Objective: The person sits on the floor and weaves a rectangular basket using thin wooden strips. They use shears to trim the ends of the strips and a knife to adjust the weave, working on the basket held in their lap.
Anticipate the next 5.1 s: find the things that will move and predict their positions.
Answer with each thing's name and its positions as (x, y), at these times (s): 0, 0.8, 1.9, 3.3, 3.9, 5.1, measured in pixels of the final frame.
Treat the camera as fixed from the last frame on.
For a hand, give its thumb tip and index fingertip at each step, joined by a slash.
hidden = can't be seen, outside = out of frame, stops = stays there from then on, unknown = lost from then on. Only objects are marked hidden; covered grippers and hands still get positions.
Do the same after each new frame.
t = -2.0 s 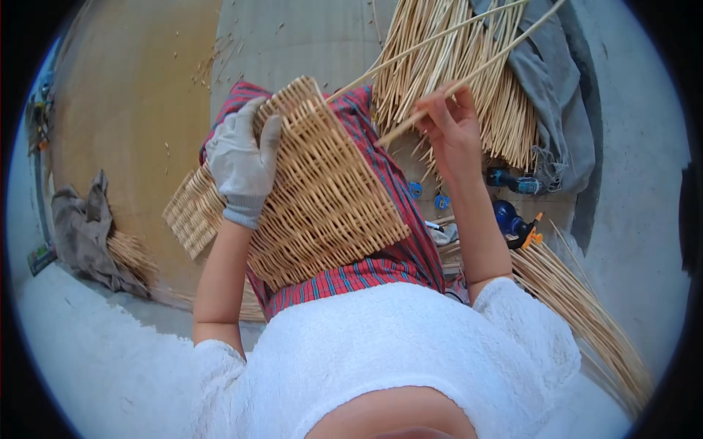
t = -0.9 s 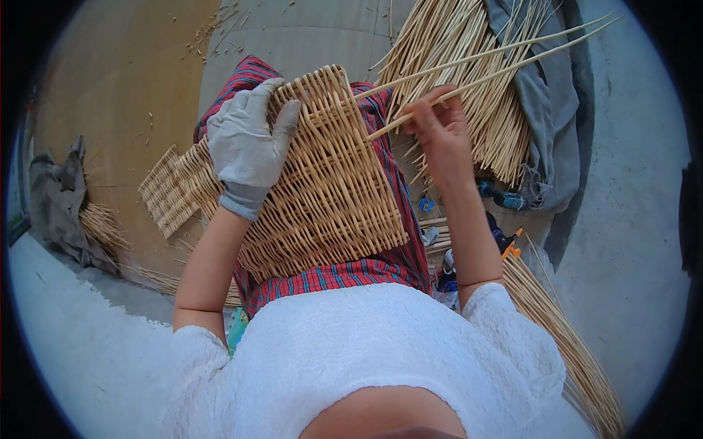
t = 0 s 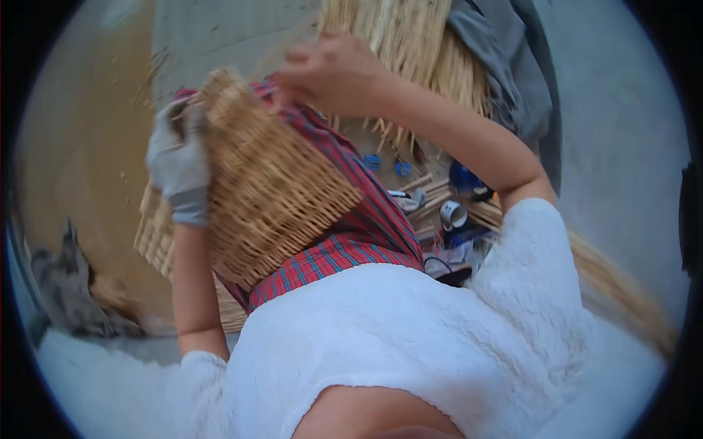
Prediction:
rectangular woven wicker basket: (261, 181) (251, 177) (249, 180) (248, 181) (241, 185) (213, 178)
thin wooden strip: (302, 35) (299, 10) (297, 6) (331, 1) (304, 4) outside
left hand: (193, 102)/(180, 99) (223, 150)/(195, 120) (224, 149)/(195, 120) (229, 145)/(203, 116) (218, 158)/(191, 132) (227, 185)/(193, 161)
right hand: (293, 82)/(288, 75) (409, 139)/(415, 130) (371, 131)/(375, 129) (386, 121)/(383, 124) (396, 128)/(416, 122) (308, 43)/(321, 28)

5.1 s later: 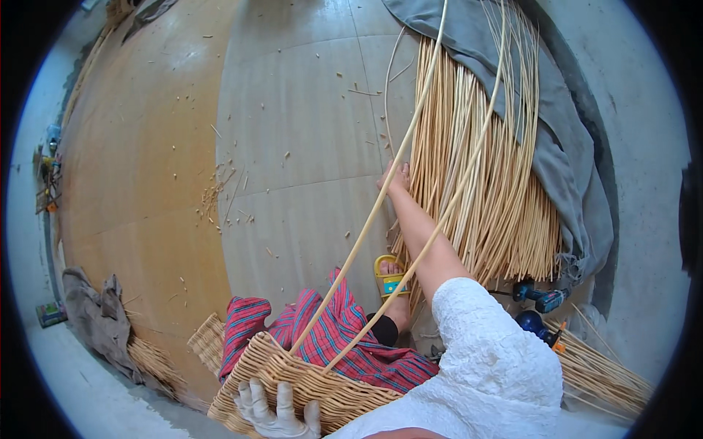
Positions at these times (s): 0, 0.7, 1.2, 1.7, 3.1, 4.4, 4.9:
rectangular woven wicker basket: (302, 395) (311, 400) (318, 406) (322, 411) (315, 413) (332, 410) (329, 413)
thin wooden strip: (467, 176) (486, 160) (469, 244) (462, 294) (468, 313) (363, 293) (405, 270)
thin wooden strip: (388, 82) (501, 211) hidden (532, 352) (457, 438) (414, 300) (449, 323)
thin wooden strip: hidden hidden hidden hidden hidden (493, 219) (509, 220)
left hand: (315, 399)/(280, 378) (310, 386)/(278, 365) (318, 387)/(285, 373) (323, 397)/(289, 383) (375, 407)/(319, 379) (333, 405)/(297, 388) (340, 403)/(306, 387)
right hand: (385, 178)/(398, 158) (433, 297)/(418, 300) outside (468, 325)/(464, 315) (409, 359)/(387, 363) (444, 281)/(454, 281) (463, 292)/(461, 296)

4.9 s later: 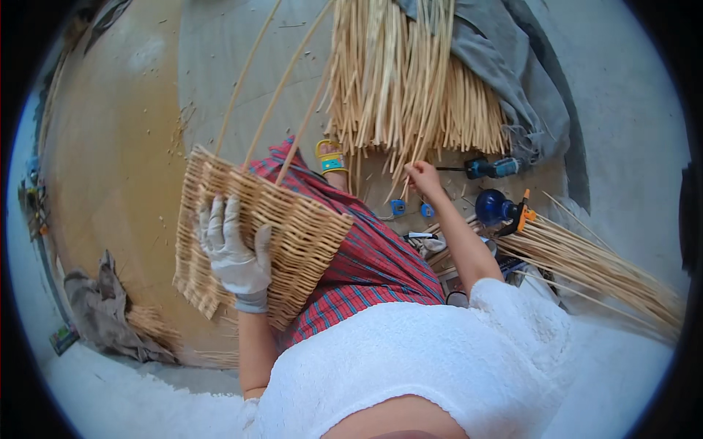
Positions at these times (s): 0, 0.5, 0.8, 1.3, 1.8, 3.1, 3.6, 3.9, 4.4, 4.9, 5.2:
rectangular woven wicker basket: (258, 236) (258, 231) (255, 230) (243, 225) (248, 228) (229, 230) (232, 222) (220, 227) stops
thin wooden strip: (287, 71) (280, 87) (281, 92) (291, 94) (266, 115) (249, 67) (252, 96) (254, 100) (253, 98) (280, 72) (273, 79)
thin wooden strip: (319, 88) (313, 97) (321, 93) (334, 94) (301, 129) (280, 79) (286, 107) (295, 100) (296, 95) (316, 80) (314, 86)
thin wooden strip: (431, 93) (377, 74) (359, 78) (376, 69) (416, 105) (342, 90) (331, 124) (376, 82) (364, 82) (377, 84) (373, 91)
thin wooden strip: hidden hidden hidden hidden hidden (418, 113) (432, 102) (373, 119) (415, 65) (386, 73) (386, 81)
left hand: (267, 224)/(232, 198) (270, 223)/(235, 199) (271, 220)/(235, 196) (323, 240)/(251, 201) (315, 238)/(243, 200) (297, 258)/(264, 221) (297, 262)/(268, 217) (314, 250)/(271, 221) (324, 238)/(246, 207) (322, 237)/(252, 205) (325, 240)/(253, 206)
right hand: (405, 166)/(406, 173) (337, 143)/(338, 136) (319, 163)/(320, 156) (337, 172)/(337, 163) (316, 197)/(324, 186) (395, 172)/(393, 174) (410, 159)/(409, 164) (342, 224)/(338, 219) (332, 167)/(338, 167) (322, 193)/(327, 194) (334, 191)/(325, 184)

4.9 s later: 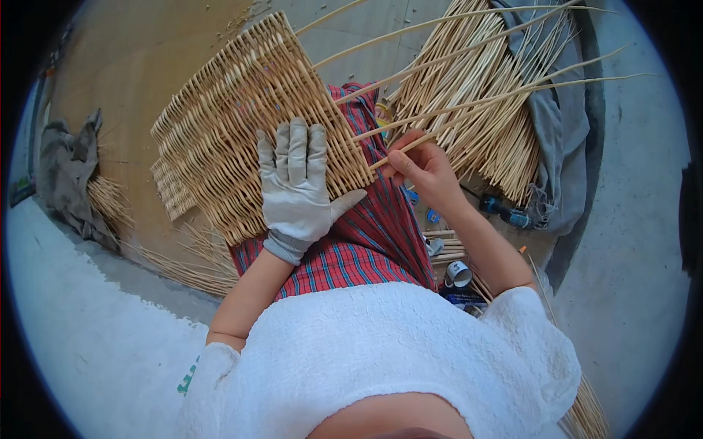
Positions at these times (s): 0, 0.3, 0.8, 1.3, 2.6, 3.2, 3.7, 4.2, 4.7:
rectangular woven wicker basket: (261, 130) (262, 129) (260, 131) (255, 136) (296, 133) (257, 138) (257, 160) (252, 183) (263, 173)
thin wooden strip: (423, 24) (413, 26) (386, 33) (434, 23) (438, 13) outside outside outside outside
thin wooden strip: (450, 55) (446, 58) (435, 56) (446, 54) (437, 32) outside outside outside outside
thin wooden strip: (500, 97) (495, 99) (488, 98) (488, 98) (447, 78) outside outside outside outside
thin wooden strip: (511, 93) (511, 100) (493, 108) (499, 113) (455, 109) (530, 10) outside outside outside
knife with brown handle: (454, 202) (454, 202) (454, 202) (454, 202) (454, 202) (447, 198) (435, 192) (397, 173) (379, 172)
left hand: (361, 194)/(314, 126) (363, 198)/(316, 128) (357, 188)/(318, 127) (340, 199)/(289, 133) (344, 153)/(359, 126) (338, 103)/(357, 73) (322, 51)/(317, 31) (329, 87)/(319, 79) (351, 90)/(338, 88)
right hand: (390, 154)/(390, 156) (405, 158)/(401, 148) (386, 162)/(383, 157) (367, 183)/(393, 153) (414, 224)/(422, 214) (426, 207)/(436, 199) (427, 192)/(436, 180) (390, 183)/(398, 152) (378, 181)/(394, 156)

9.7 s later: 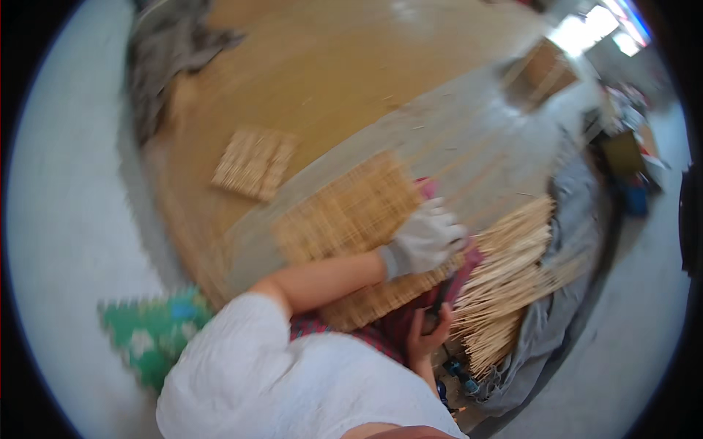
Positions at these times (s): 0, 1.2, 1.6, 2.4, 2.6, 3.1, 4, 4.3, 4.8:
rectangular woven wicker basket: (360, 239) (363, 239) (364, 237) (366, 238) (365, 238) (367, 244) (384, 249) stops
thin wooden strip: hidden (507, 119) (507, 120) (509, 121) (508, 122) (517, 117) (459, 157) (450, 157) (448, 157)
thin wooden strip: hidden (516, 122) (517, 124) (517, 125) (516, 125) (525, 124) (473, 173) (464, 172) (461, 173)
thin wooden strip: hidden (550, 155) (550, 155) (550, 156) (549, 156) (554, 161) (490, 196) (481, 193) (476, 194)
thin wooden strip: hidden (553, 165) (554, 165) (554, 166) (553, 166) (560, 173) (498, 211) (488, 209) (485, 210)
knife with brown handle: hidden (424, 293) (425, 295) (425, 295) (425, 296) (428, 300) (461, 312) (454, 309) (458, 306)
left hand: (458, 243)/(455, 238) (452, 239)/(452, 230) (452, 238)/(452, 229) (453, 239)/(452, 230) (454, 239)/(452, 230) (458, 238)/(453, 230) (435, 258)/(457, 231) (422, 273)/(452, 227) (420, 272)/(454, 229)
right hand: (415, 308)/(439, 302) (406, 303)/(430, 295) (405, 303)/(430, 296) (406, 304)/(431, 295) (406, 303)/(430, 296) (409, 307)/(434, 299) (449, 327)/(470, 298) (444, 333)/(450, 308) (453, 324)/(459, 301)

